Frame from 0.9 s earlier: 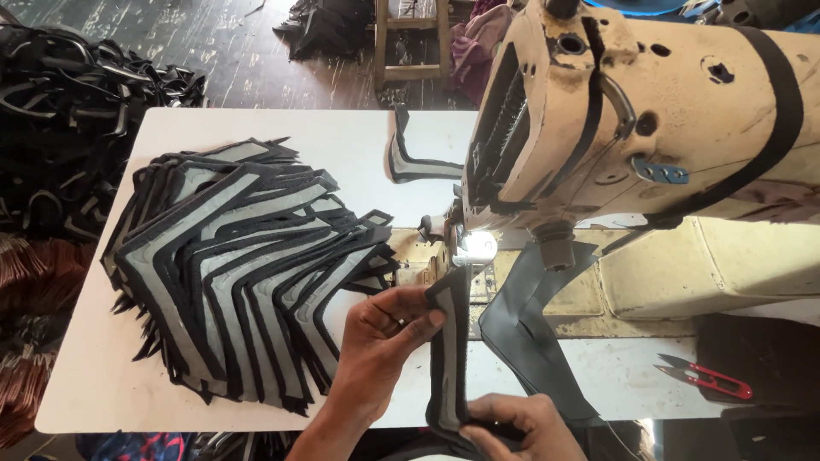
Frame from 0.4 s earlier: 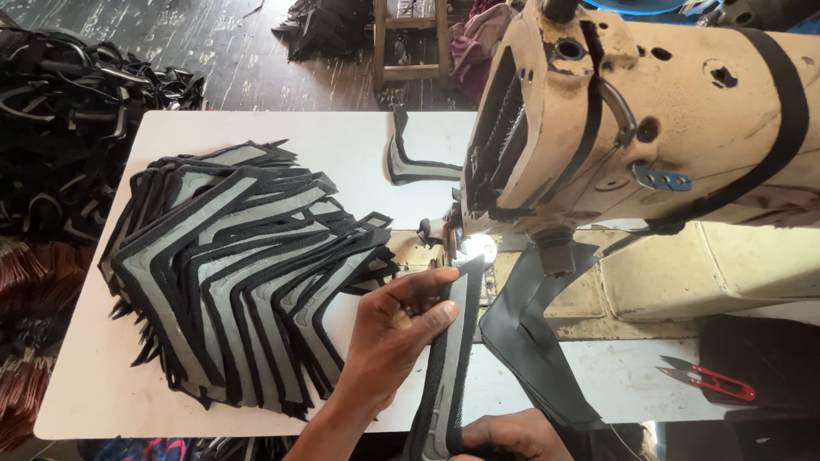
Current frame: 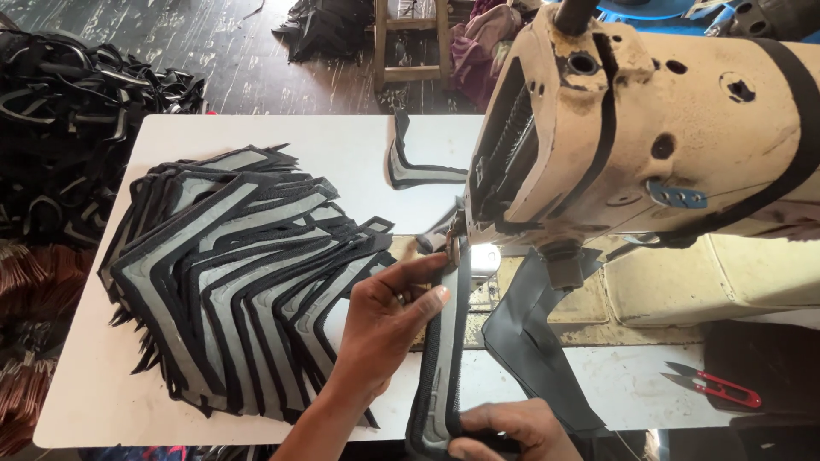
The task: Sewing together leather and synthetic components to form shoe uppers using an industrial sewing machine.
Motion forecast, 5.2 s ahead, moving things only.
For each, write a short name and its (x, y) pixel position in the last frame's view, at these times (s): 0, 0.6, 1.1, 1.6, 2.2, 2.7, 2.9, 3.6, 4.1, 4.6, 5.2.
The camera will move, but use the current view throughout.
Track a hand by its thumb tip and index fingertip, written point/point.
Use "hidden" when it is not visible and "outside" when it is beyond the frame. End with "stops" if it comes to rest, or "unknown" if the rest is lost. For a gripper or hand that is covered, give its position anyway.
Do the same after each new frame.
V-shaped black shoe piece with grey stripe: (445, 365) (447, 310) (448, 238) (446, 294) (451, 264) (524, 293) stops
V-shaped black shoe piece with grey stripe: (309, 321) (309, 321) (309, 321) (309, 321) (309, 321) (325, 300) (330, 292) (399, 349) (441, 359) (439, 385) (438, 370)
plain black V-shaped leather piece: (519, 336) (519, 336) (519, 336) (519, 336) (519, 336) (519, 336) (518, 337) (478, 345) (449, 411) hidden hidden
left hand: (445, 301)/(450, 262) (441, 316)/(448, 287) (441, 277)/(442, 255) (441, 314)/(445, 292) (436, 275)/(443, 264) (393, 254)/(380, 232) (338, 305)/(320, 273) (390, 327)/(402, 318) (443, 367)/(446, 345) (433, 328)/(434, 295) (444, 279)/(444, 252)
right hand: (452, 453)/(457, 441) (467, 358)/(455, 341) (476, 293)/(468, 286) (453, 352)/(448, 347) (459, 301)/(442, 314) (501, 353)/(510, 343) (519, 365)/(538, 353) (499, 358)/(485, 332) (466, 389)/(457, 390) (466, 447)/(457, 430) (450, 452)/(456, 441)

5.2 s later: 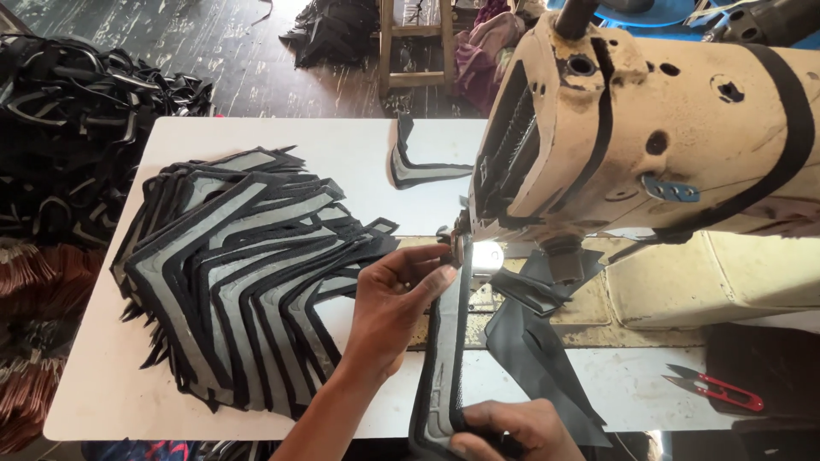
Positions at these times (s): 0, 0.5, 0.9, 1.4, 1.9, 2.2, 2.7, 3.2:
V-shaped black shoe piece with grey stripe: (443, 365) (442, 315) (450, 279) (447, 307) (444, 259) (444, 227) (527, 292) (527, 292)
left hand: (449, 277)/(449, 251) (440, 310)/(444, 277) (443, 315)/(447, 294) (443, 291)/(447, 266) (435, 308)/(438, 300) (441, 270)/(445, 265) (438, 289)/(444, 292) (320, 311)/(301, 282)
right hand: (455, 446)/(460, 435) (458, 371)/(451, 358) (470, 320)/(456, 308) (454, 331)/(450, 323) (452, 342)/(440, 336) (458, 304)/(447, 308) (499, 360)/(529, 354) (546, 370)/(544, 359)

